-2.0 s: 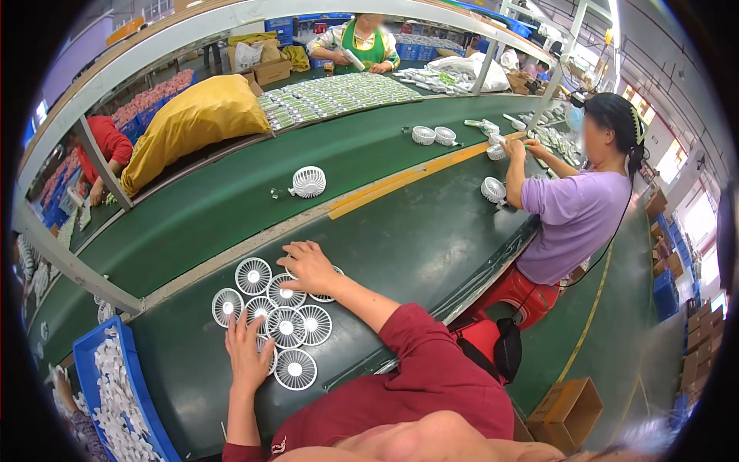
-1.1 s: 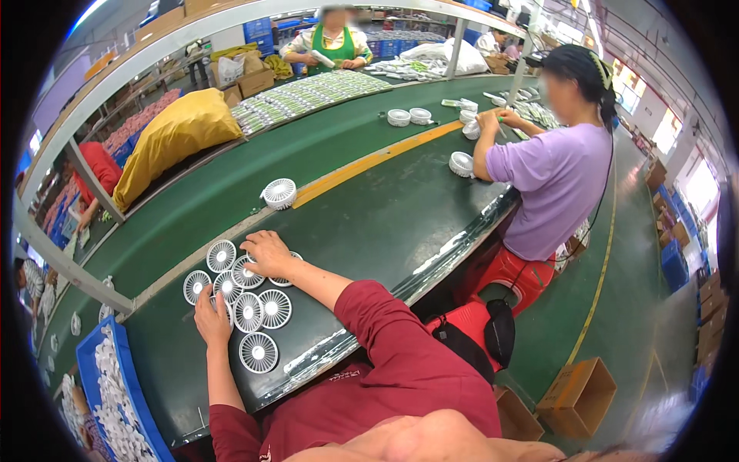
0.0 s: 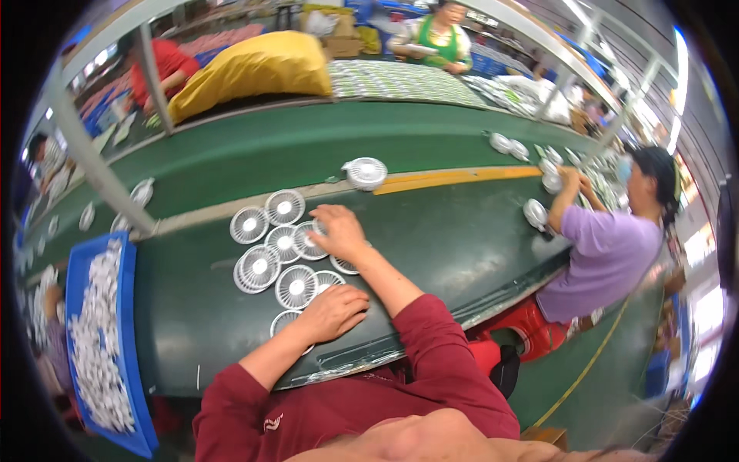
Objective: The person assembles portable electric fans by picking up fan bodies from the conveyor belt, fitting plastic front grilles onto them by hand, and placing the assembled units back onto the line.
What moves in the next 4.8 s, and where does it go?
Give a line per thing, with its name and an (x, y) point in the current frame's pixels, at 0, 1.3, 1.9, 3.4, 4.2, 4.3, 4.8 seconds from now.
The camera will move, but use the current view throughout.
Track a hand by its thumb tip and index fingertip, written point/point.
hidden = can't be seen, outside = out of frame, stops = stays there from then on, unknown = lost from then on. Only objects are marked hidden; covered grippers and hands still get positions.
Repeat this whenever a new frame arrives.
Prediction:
white fan body with circuit board: (142, 193) (142, 193) (142, 193) (191, 174) (276, 183) (273, 188) (287, 190)
round white fan grille: (322, 225) (346, 196) (341, 199) (345, 200) (292, 187) (279, 191) (288, 196)
round white fan grille: (290, 330) (290, 330) (297, 333) (296, 267) stops
left hand: (361, 318)/(364, 308) (362, 315)/(364, 305) (312, 354)/(315, 329) (213, 170)/(202, 156) (255, 172)/(270, 171) (253, 174)/(274, 173) (286, 196)/(272, 175)
right hand: (309, 234)/(312, 213) (356, 178)/(354, 169) (325, 213)/(334, 182) (331, 213)/(337, 184) (285, 210)/(294, 164) (266, 218)/(270, 173) (300, 174)/(268, 180)

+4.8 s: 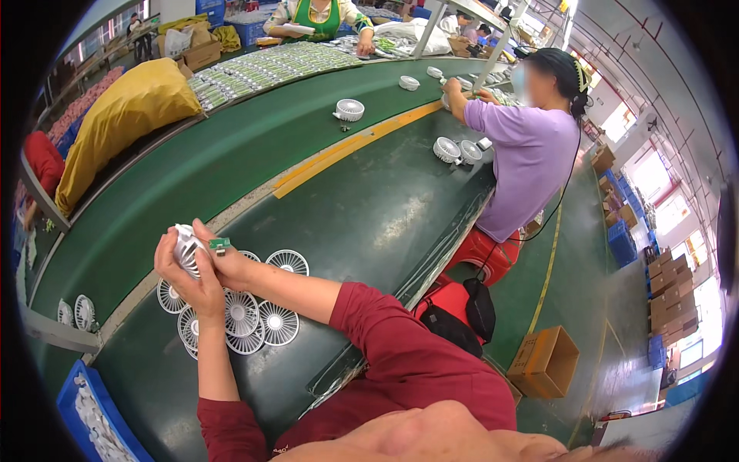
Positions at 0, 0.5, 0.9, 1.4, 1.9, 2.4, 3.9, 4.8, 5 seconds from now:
white fan body with circuit board: (187, 251) (173, 257) (173, 257) (187, 233) (259, 151) stops
white fan body with circuit board: (84, 312) (84, 312) (84, 312) (84, 312) (102, 285) (107, 281) (176, 250) (252, 169) (252, 169)
white fan body with circuit board: (66, 313) (66, 313) (66, 313) (66, 313) (66, 313) (66, 313) (66, 313) (106, 258) (119, 256)
round white fan grille: (193, 249) (180, 255) (179, 255) (192, 225) (258, 149) stops
round white fan grille: (194, 258) (194, 258) (194, 258) (194, 258) (193, 258) (187, 246) (183, 241) (252, 167) (252, 167)
round white fan grille: (238, 312) (238, 312) (238, 312) (238, 312) (238, 312) (238, 312) (238, 312) (238, 312) (257, 311)
left hand: (191, 251)/(167, 238) (159, 254)/(153, 238) (161, 259)/(147, 241) (174, 244)/(154, 233) (106, 286)/(101, 266) (103, 289)/(94, 281) (177, 255)/(155, 241) (107, 260)/(98, 259) (110, 261)/(108, 262)
right hand: (193, 221)/(167, 241) (184, 283)/(168, 222) (185, 279)/(171, 220) (201, 221)/(199, 192) (209, 271)/(187, 239) (194, 252)/(194, 241) (186, 242)/(166, 236) (258, 291)/(227, 257) (257, 292)/(223, 257)

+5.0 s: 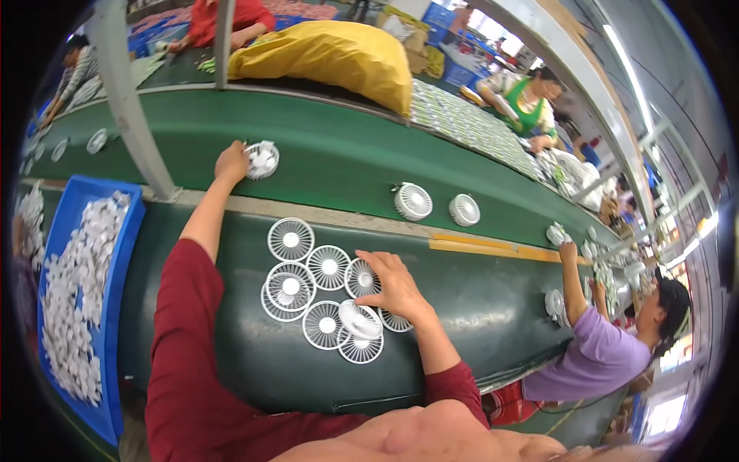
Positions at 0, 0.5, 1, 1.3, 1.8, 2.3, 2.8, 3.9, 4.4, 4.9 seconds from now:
white fan body with circuit board: (261, 159) (320, 191) (349, 221) (366, 216) (367, 199) (422, 205) stops
round white fan grille: (364, 278) (382, 222) (356, 224) (375, 216) (375, 199) (424, 202) stops
round white fan grille: (396, 313) (396, 313) (396, 313) (396, 313) (396, 313) (396, 313) (391, 293) (380, 266) (386, 267) (388, 266)
round white fan grille: (360, 320) (357, 284) stops
left hand: (243, 151)/(240, 150) (302, 172)/(320, 171) (342, 196)/(361, 198) (346, 196)/(360, 189) (355, 208)/(344, 183) (350, 236)/(347, 221) (342, 232)/(343, 225) (391, 418)/(396, 415) (390, 421)/(392, 416) (377, 434)/(383, 429)
right hand: (359, 301)/(360, 254) (396, 223)/(379, 208) (364, 232)/(375, 199) (356, 244)/(376, 197) (368, 220)/(359, 197) (389, 296)/(395, 260) (374, 288)/(381, 262) (368, 268)/(379, 243) (372, 270)/(387, 246) (366, 267)/(386, 243)

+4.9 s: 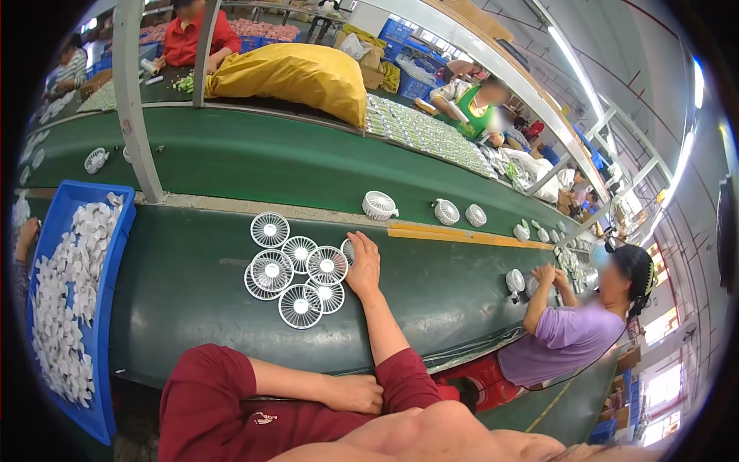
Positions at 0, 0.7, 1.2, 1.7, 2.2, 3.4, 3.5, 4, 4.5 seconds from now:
round white fan grille: (352, 251) (359, 246) (351, 235) (350, 236) (351, 237) (349, 242) stops
left hand: (363, 413)/(369, 408) (367, 417)/(373, 416) (366, 414)/(376, 415) (360, 412)/(370, 412) (370, 396)/(390, 400) (362, 438)/(371, 424) (377, 440)/(386, 427) (347, 420)/(359, 426) (378, 436)/(389, 426)
right hand: (334, 257)/(350, 234) (339, 252)/(356, 231) (331, 244)/(342, 221) (330, 246)/(340, 223) (329, 244)/(340, 222) (326, 249)/(334, 228) stops

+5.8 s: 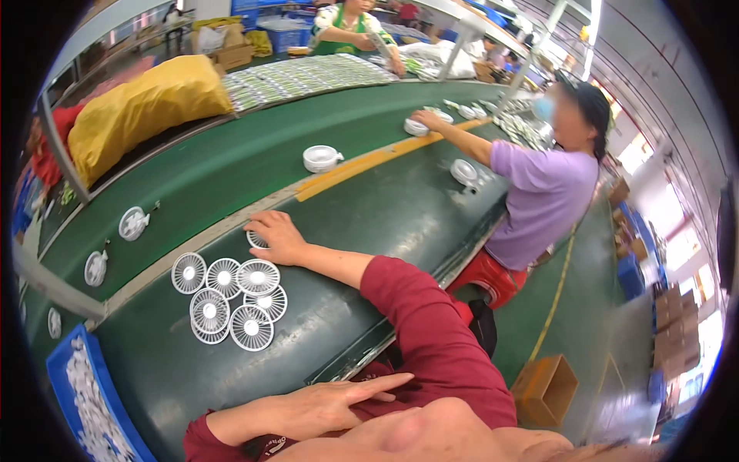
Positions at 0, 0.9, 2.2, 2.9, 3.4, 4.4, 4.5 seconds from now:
white fan body with circuit board: (134, 223) (134, 223) (170, 227) (206, 241) (191, 241) (267, 162) (267, 162)
white fan body with circuit board: (95, 268) (95, 268) (95, 268) (95, 268) (95, 268) (146, 219) (151, 218)
round white fan grille: (260, 237) (265, 230) (271, 221) (216, 227) (203, 236) (275, 158) (275, 158)
left hand: (362, 442)/(366, 440) (320, 397)/(345, 408) (166, 212)/(163, 211) (192, 227)/(205, 215) (177, 231)/(187, 219) (166, 212)/(150, 204) (163, 208)/(147, 200)
right hand: (253, 252)/(246, 228) (260, 244)/(255, 217) (265, 229)/(263, 212) (217, 218)/(215, 196) (201, 254)/(197, 207) (247, 205)/(252, 178) (237, 216)/(237, 191)

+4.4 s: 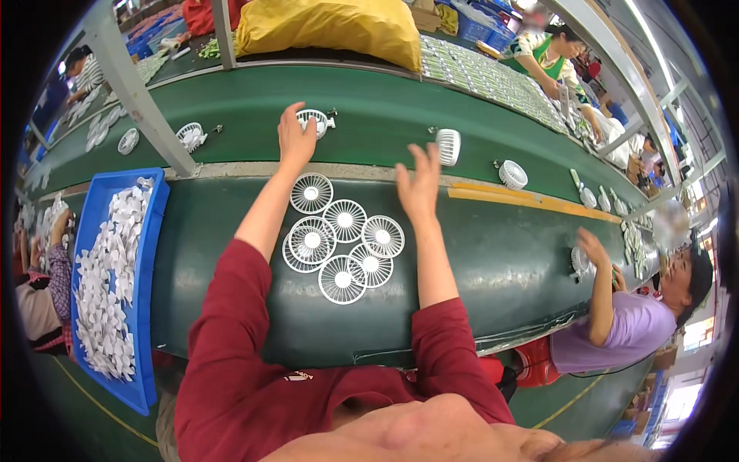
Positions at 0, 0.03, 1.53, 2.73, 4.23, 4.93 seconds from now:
white fan body with circuit board: (311, 125) (313, 126) (297, 148) (350, 177) (344, 170) (429, 137)
round white fan grille: (311, 193) (311, 193) (320, 193) (368, 166) (352, 171) (430, 134)
left hand: (315, 124)/(302, 108) (313, 120)/(301, 103) (271, 141)/(292, 129) (326, 149)/(348, 150) (326, 157)/(336, 147) (312, 131)/(313, 112)
right hand: (402, 168)/(420, 148) (387, 172)/(400, 150) (323, 217)/(322, 187) (357, 174)/(366, 162) (341, 184)/(347, 146) (395, 181)/(408, 157)

